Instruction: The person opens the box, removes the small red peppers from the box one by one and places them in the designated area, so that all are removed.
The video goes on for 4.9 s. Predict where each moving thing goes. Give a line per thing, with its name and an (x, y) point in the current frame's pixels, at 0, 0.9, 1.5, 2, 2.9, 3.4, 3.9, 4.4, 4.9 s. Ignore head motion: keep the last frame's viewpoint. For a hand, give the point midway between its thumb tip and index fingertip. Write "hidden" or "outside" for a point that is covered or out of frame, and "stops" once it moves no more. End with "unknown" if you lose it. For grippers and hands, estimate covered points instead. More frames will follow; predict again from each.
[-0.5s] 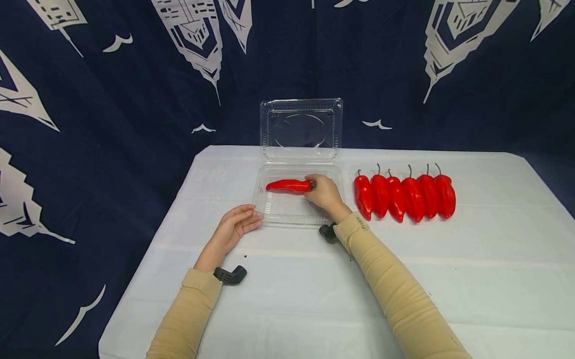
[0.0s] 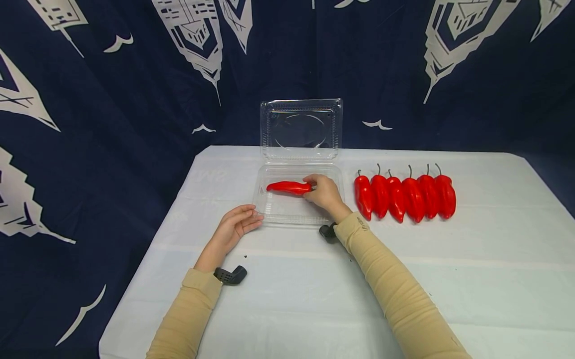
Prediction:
red chili pepper: (290, 187) (290, 186) (290, 179) (297, 174) (321, 166) (342, 159) (369, 153) (395, 149) (420, 151)
right hand: (312, 188) (309, 185) (311, 180) (319, 179) (345, 174) (367, 162) (396, 155) (425, 151) (451, 153)

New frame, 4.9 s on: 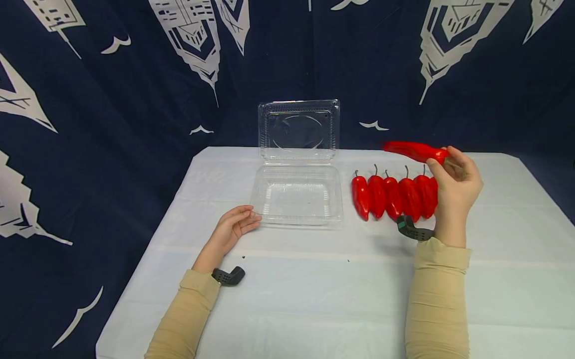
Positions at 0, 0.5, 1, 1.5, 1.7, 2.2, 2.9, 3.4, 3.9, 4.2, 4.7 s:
red chili pepper: (416, 152) (442, 166) (460, 171) (474, 182) (475, 186) (474, 191) (473, 191) (473, 190) (474, 191) (475, 192) (469, 193)
right hand: (446, 153) (472, 156) (487, 160) (498, 165) (500, 167) (501, 174) (491, 179) (481, 181) (483, 183) (484, 186) (480, 193)

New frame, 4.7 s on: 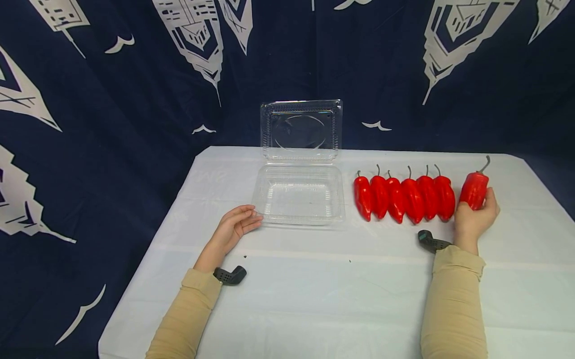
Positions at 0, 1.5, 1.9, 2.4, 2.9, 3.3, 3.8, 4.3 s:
red chili pepper: (473, 194) (463, 196) stops
right hand: (483, 195) (478, 199) (478, 197) (478, 195) (483, 186) (479, 180) (457, 179) unknown

